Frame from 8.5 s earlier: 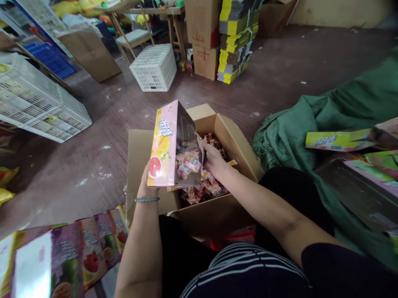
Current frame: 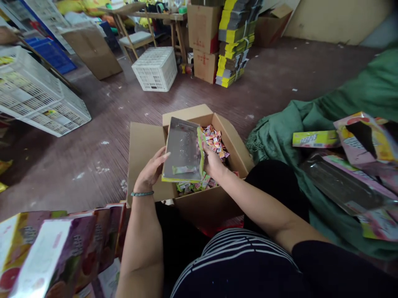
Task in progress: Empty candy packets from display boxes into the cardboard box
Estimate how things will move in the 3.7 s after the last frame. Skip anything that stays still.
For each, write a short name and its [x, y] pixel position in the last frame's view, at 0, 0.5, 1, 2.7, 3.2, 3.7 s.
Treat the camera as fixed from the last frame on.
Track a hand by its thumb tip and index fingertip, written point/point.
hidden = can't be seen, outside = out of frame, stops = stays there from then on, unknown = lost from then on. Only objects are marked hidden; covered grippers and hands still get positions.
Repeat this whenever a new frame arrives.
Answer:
green guava display box: [184, 151] [170, 154] [235, 120] hidden hidden hidden
purple passion fruit display box: [55, 257] hidden hidden [70, 253] [68, 258] [150, 174]
left hand: [170, 153]/[171, 147] [160, 150]/[158, 144] [200, 158]/[201, 151] [83, 260]/[46, 259] [67, 270]/[50, 262] [110, 188]/[132, 178]
right hand: [201, 139]/[199, 147] [185, 190]/[194, 184] [245, 149]/[266, 120] unknown

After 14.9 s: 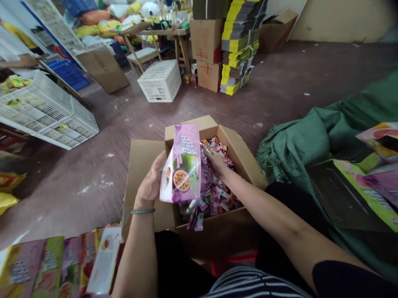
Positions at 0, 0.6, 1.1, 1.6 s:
purple passion fruit display box: [182, 163] [172, 149] [159, 159] [108, 160]
bunch of purple candy packets: [205, 189] [192, 184] [185, 197] [185, 197]
left hand: [159, 168]/[166, 153] [143, 156]/[158, 153] [159, 169]/[147, 165] [122, 171]/[111, 174]

